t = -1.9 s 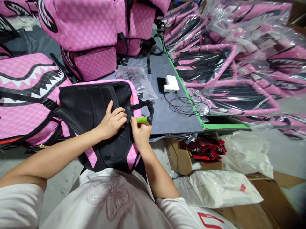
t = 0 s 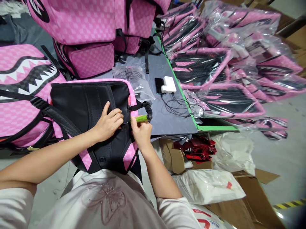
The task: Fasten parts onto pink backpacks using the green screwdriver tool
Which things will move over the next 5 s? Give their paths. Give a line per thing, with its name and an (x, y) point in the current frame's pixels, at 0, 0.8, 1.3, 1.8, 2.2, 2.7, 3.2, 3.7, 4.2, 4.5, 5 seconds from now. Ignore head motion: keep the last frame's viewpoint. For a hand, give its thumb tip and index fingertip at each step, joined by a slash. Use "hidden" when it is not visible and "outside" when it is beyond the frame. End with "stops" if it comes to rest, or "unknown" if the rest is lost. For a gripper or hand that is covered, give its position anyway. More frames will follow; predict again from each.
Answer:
green screwdriver: (142, 119) (150, 129) (161, 173) (128, 143) (130, 144) (135, 133) (128, 128) (126, 126) (128, 126) (125, 123) (125, 125)
pink shark backpack with black back: (95, 124) (103, 132) (130, 172) (118, 156) (117, 152) (117, 147) (113, 145) (112, 145) stops
left hand: (120, 123)/(121, 124) (120, 123)/(118, 117) (133, 150)/(116, 141) (112, 123)/(124, 96) (115, 126)/(128, 98) (117, 121)/(123, 96) (112, 117)/(117, 95) (119, 116)/(120, 94) stops
right hand: (130, 117)/(129, 123) (138, 128)/(137, 120) (145, 159)/(153, 162) (121, 139)/(118, 131) (125, 145)/(120, 139) (128, 134)/(128, 126) (123, 130)/(117, 127) (124, 128)/(115, 127) (122, 132)/(118, 126) (122, 128)/(116, 121) (124, 127)/(115, 128)

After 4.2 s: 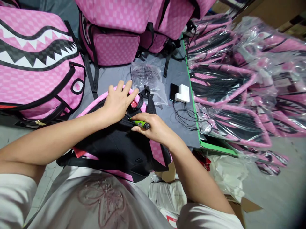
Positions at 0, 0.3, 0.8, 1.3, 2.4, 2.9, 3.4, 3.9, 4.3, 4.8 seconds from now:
green screwdriver: (141, 123) (138, 120) (138, 121) (138, 121) (140, 123) (138, 122) (141, 123) (138, 130) (140, 130) (142, 128)
pink shark backpack with black back: (120, 137) (120, 136) (119, 135) (119, 136) (118, 136) (115, 134) (121, 138) (126, 146) stops
left hand: (130, 109)/(139, 90) (130, 109)/(139, 89) (132, 109)/(139, 89) (130, 108)/(138, 90) (129, 106)/(138, 90) (127, 105)/(137, 90) (122, 109)/(138, 91) (112, 112)/(138, 90) (112, 115)/(133, 85) (114, 108)/(116, 81)
right hand: (133, 127)/(130, 121) (134, 124)/(130, 116) (136, 124)/(127, 122) (137, 125)/(129, 121) (134, 123)/(129, 119) (132, 122)/(129, 119) (136, 123)/(134, 122) (134, 129)/(132, 128) (136, 129)/(133, 128) (136, 128)/(133, 125)

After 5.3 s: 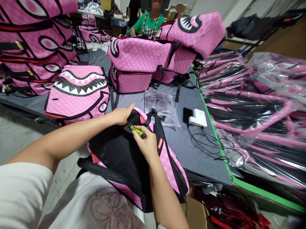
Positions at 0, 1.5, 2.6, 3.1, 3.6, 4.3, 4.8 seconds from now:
pink shark backpack with black back: (134, 158) (133, 150) (134, 150) (135, 151) (136, 151) (136, 151) (134, 149)
right hand: (133, 131)/(133, 127) (133, 130)/(130, 125) (134, 129)/(131, 124) (133, 129)/(131, 125) (133, 129)/(131, 125) (142, 128)/(140, 126) (163, 119)/(161, 118)

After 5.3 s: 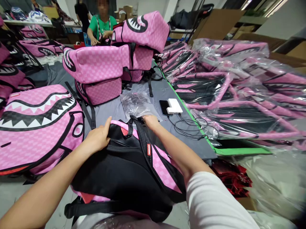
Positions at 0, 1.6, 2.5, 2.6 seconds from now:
pink shark backpack with black back: (125, 169) (121, 185) (125, 186) (124, 186)
left hand: (108, 137)/(110, 117) (105, 150)/(98, 129) (104, 151)/(96, 130) (103, 151)/(96, 130)

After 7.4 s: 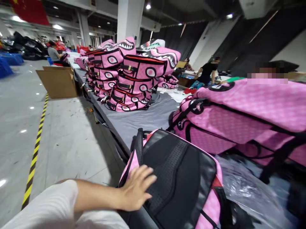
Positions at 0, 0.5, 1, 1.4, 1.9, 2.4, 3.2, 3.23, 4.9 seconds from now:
pink shark backpack with black back: (175, 181) (173, 193) (174, 212) (168, 188) (169, 182) (169, 179) (168, 182) (168, 181) (211, 187)
left hand: (150, 198)/(154, 178) (221, 226)/(205, 207) (209, 213)/(206, 197) (196, 216)/(203, 207) (197, 217)/(197, 210) (200, 218)/(195, 210) (198, 216)/(195, 210) (198, 216)/(195, 210) unknown

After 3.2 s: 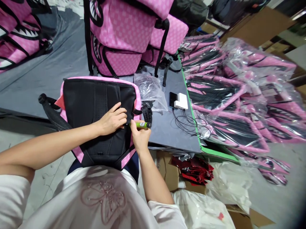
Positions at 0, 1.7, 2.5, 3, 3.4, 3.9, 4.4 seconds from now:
green screwdriver: (141, 124) (207, 179) (176, 158) (163, 149) (144, 137) (151, 143) (149, 138)
pink shark backpack with black back: (100, 121) (103, 106) (123, 137) (130, 149) (128, 152) (127, 147) (122, 142)
right hand: (134, 121)/(134, 124) (192, 166)/(190, 151) unknown

